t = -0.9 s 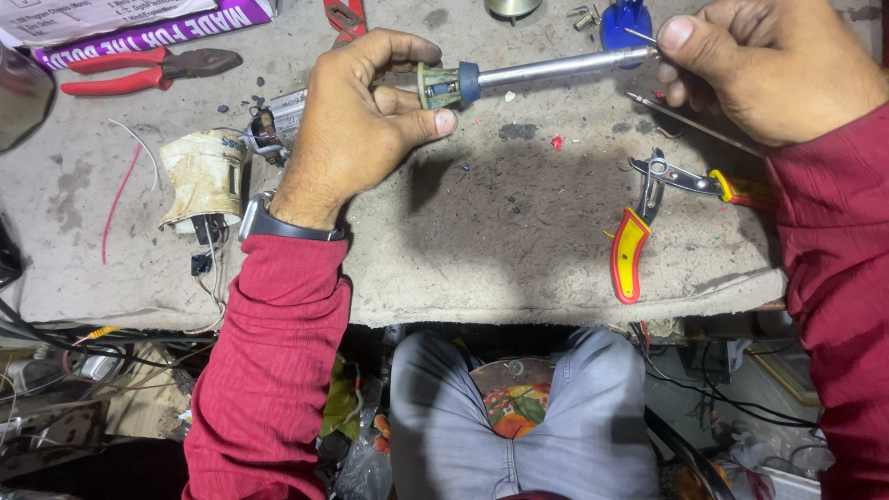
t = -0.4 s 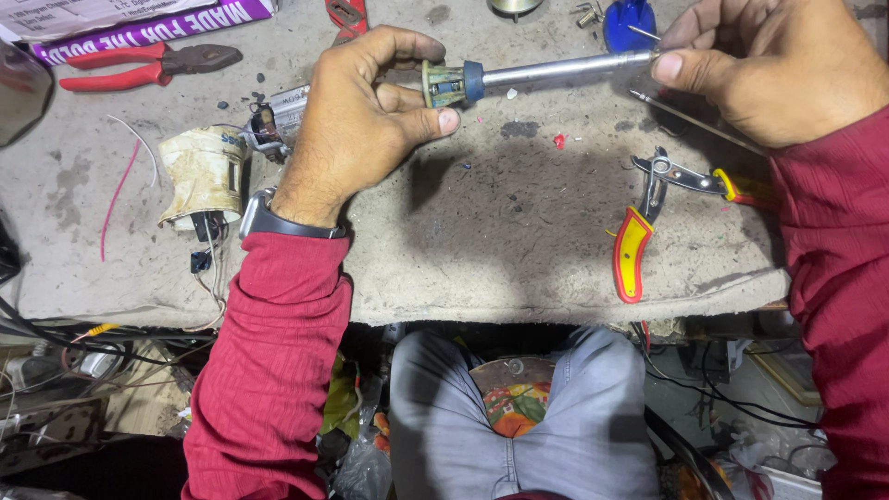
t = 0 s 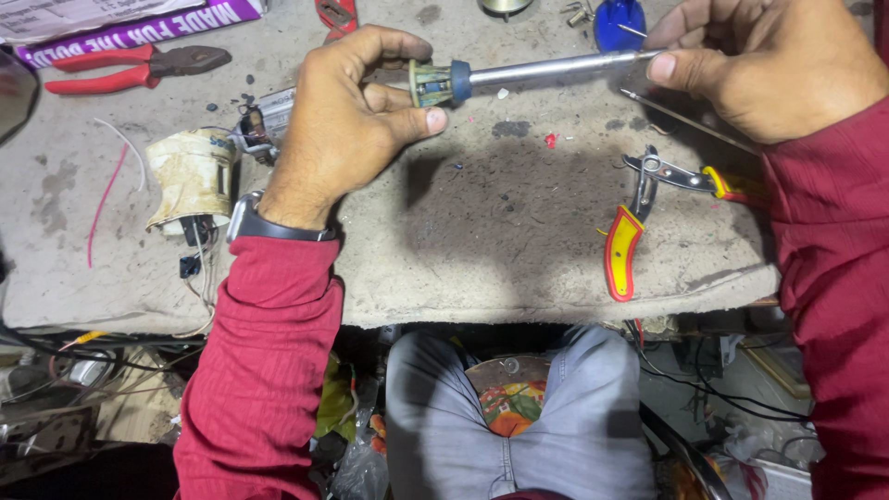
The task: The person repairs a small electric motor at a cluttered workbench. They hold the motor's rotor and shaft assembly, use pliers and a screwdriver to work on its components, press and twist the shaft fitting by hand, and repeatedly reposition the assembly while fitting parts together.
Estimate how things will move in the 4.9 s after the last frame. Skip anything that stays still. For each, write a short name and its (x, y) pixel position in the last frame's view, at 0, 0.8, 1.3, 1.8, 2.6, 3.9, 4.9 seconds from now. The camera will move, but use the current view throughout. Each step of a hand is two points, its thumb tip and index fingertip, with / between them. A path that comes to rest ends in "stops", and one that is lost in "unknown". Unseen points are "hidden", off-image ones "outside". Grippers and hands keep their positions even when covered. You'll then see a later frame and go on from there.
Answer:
metal shaft assembly with blue collar and greenish coupling: (528, 71) (510, 76) (502, 74) (496, 71) (495, 74) (499, 76) (511, 72)
left hand: (436, 117)/(422, 51) (430, 130)/(414, 76) (419, 121)/(413, 68) (402, 95)/(412, 54) (400, 95)/(411, 55) (407, 98)/(415, 63) (411, 99)/(421, 57)
right hand: (651, 67)/(651, 51) (636, 62)/(636, 43) (630, 37)/(642, 70) (622, 61)/(625, 43) (620, 65)/(620, 46) (623, 35)/(648, 85) (649, 37)/(661, 77)

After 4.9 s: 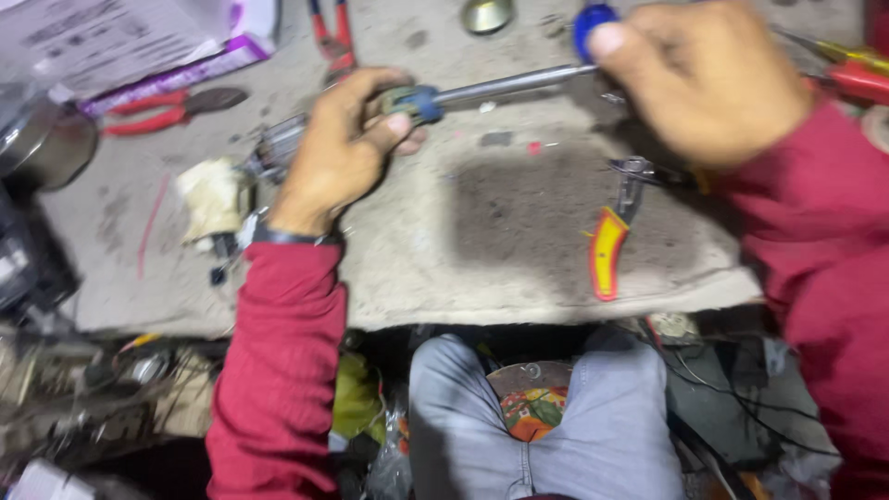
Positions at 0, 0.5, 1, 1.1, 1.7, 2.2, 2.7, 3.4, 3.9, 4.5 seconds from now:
metal shaft assembly with blue collar and greenish coupling: (493, 87) (487, 86) (515, 87) (507, 92) (512, 85) (522, 84) stops
left hand: (405, 120)/(412, 80) (439, 98)/(438, 54) (430, 117)/(415, 91) (426, 124)/(418, 82) (429, 113)/(423, 77) (430, 116)/(426, 71) (429, 120)/(425, 72) (434, 125)/(429, 77) (434, 130)/(427, 80) (437, 136)/(427, 88)

